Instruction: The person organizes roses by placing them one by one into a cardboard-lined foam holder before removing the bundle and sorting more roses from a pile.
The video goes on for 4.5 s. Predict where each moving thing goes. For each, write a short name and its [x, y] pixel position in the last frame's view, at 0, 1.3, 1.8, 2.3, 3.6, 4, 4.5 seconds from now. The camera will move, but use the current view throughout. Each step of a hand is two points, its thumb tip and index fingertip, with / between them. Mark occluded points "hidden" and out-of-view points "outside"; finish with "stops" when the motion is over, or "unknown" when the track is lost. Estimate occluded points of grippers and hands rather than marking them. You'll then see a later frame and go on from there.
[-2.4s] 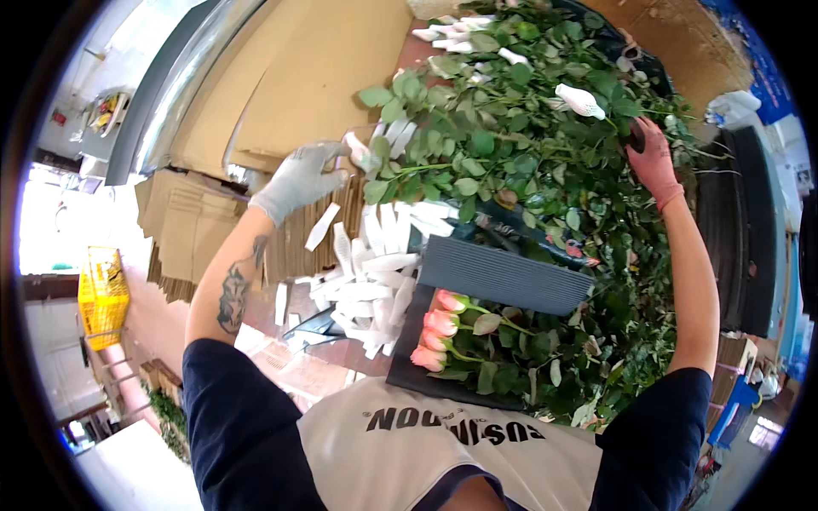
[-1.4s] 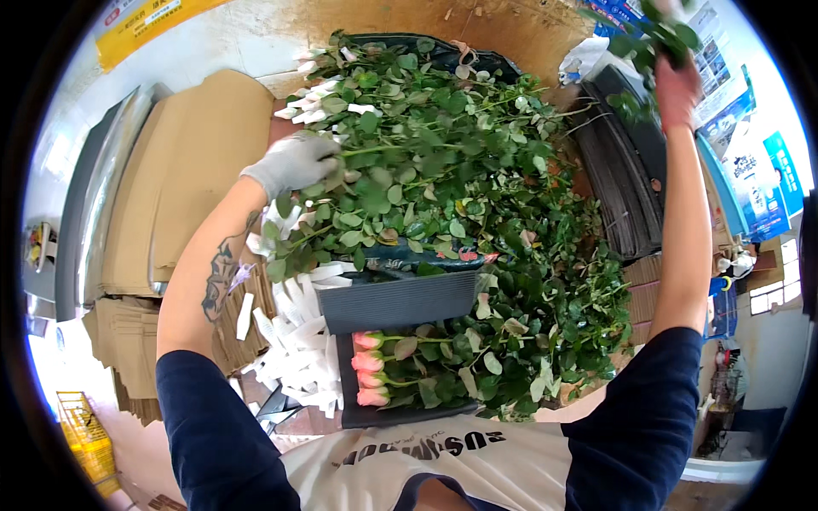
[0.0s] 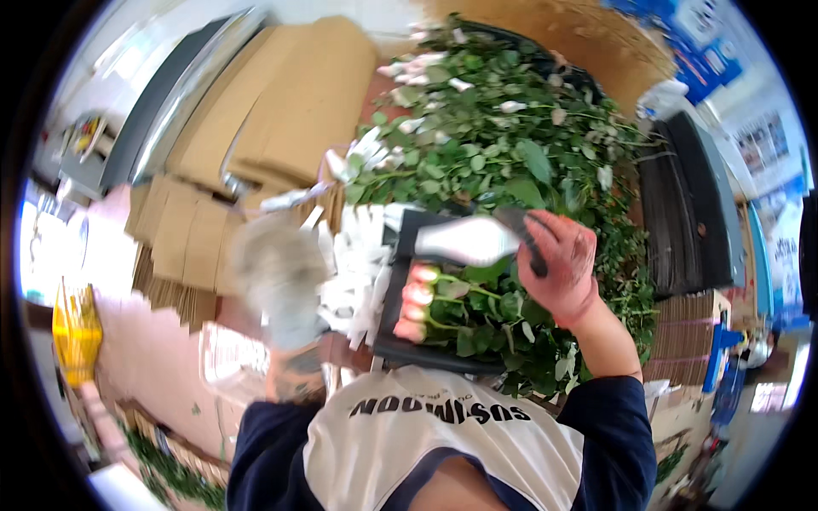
pink rose with leafy stem: [476, 240] [560, 293] [564, 306] [603, 302] hidden [787, 293] [440, 279]
left hand: [280, 237]/[286, 243] [544, 322]/[564, 265] [556, 320]/[591, 275] [614, 359]/[652, 244] [488, 335]/[511, 294] [426, 305]/[435, 271] [443, 337]/[435, 289]
right hand: [524, 255]/[521, 224] [537, 298]/[572, 272] [571, 283]/[588, 255] [627, 290]/[662, 269] unknown

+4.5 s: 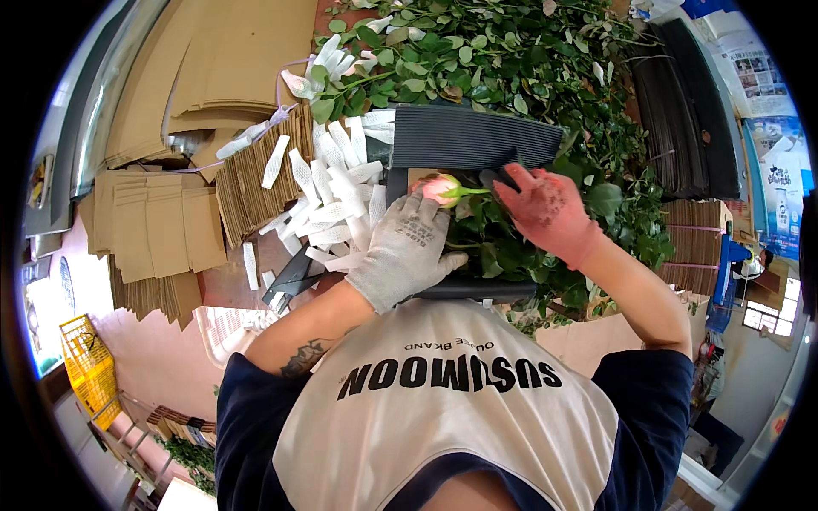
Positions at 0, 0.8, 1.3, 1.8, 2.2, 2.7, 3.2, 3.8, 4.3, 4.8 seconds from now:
pink rose with leafy stem: [442, 190] [411, 178] [418, 196] [425, 214] [425, 214] [425, 214] [424, 217] [422, 216] [421, 208] hidden
left hand: [457, 258]/[437, 202] [439, 257]/[430, 200] [443, 237]/[444, 193] [411, 272]/[410, 251] [438, 307]/[434, 275] [437, 303]/[430, 270] [456, 298]/[430, 262] [453, 303]/[430, 258] [456, 280]/[430, 236] [454, 269]/[434, 230]
right hand: [516, 200]/[494, 181] [456, 204]/[443, 188] [540, 292]/[539, 253] [462, 273]/[458, 254] [458, 255]/[454, 238] [457, 252]/[450, 228] [461, 236]/[455, 208] [456, 229]/[446, 214] [463, 208]/[463, 189] [462, 207]/[449, 188]

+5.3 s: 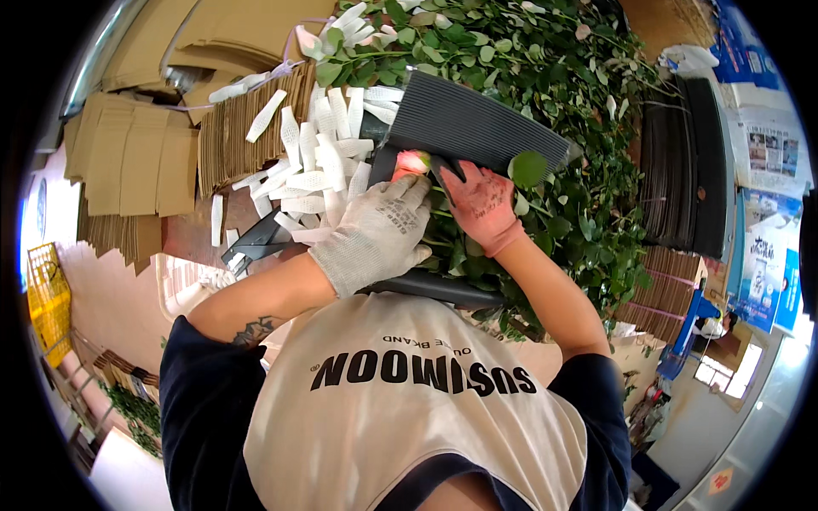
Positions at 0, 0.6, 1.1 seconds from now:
left hand: [422, 246]/[420, 202] [412, 227]/[428, 184] [404, 211]/[425, 180]
right hand: [452, 194]/[442, 172] [469, 226]/[469, 197] [476, 248]/[481, 213]

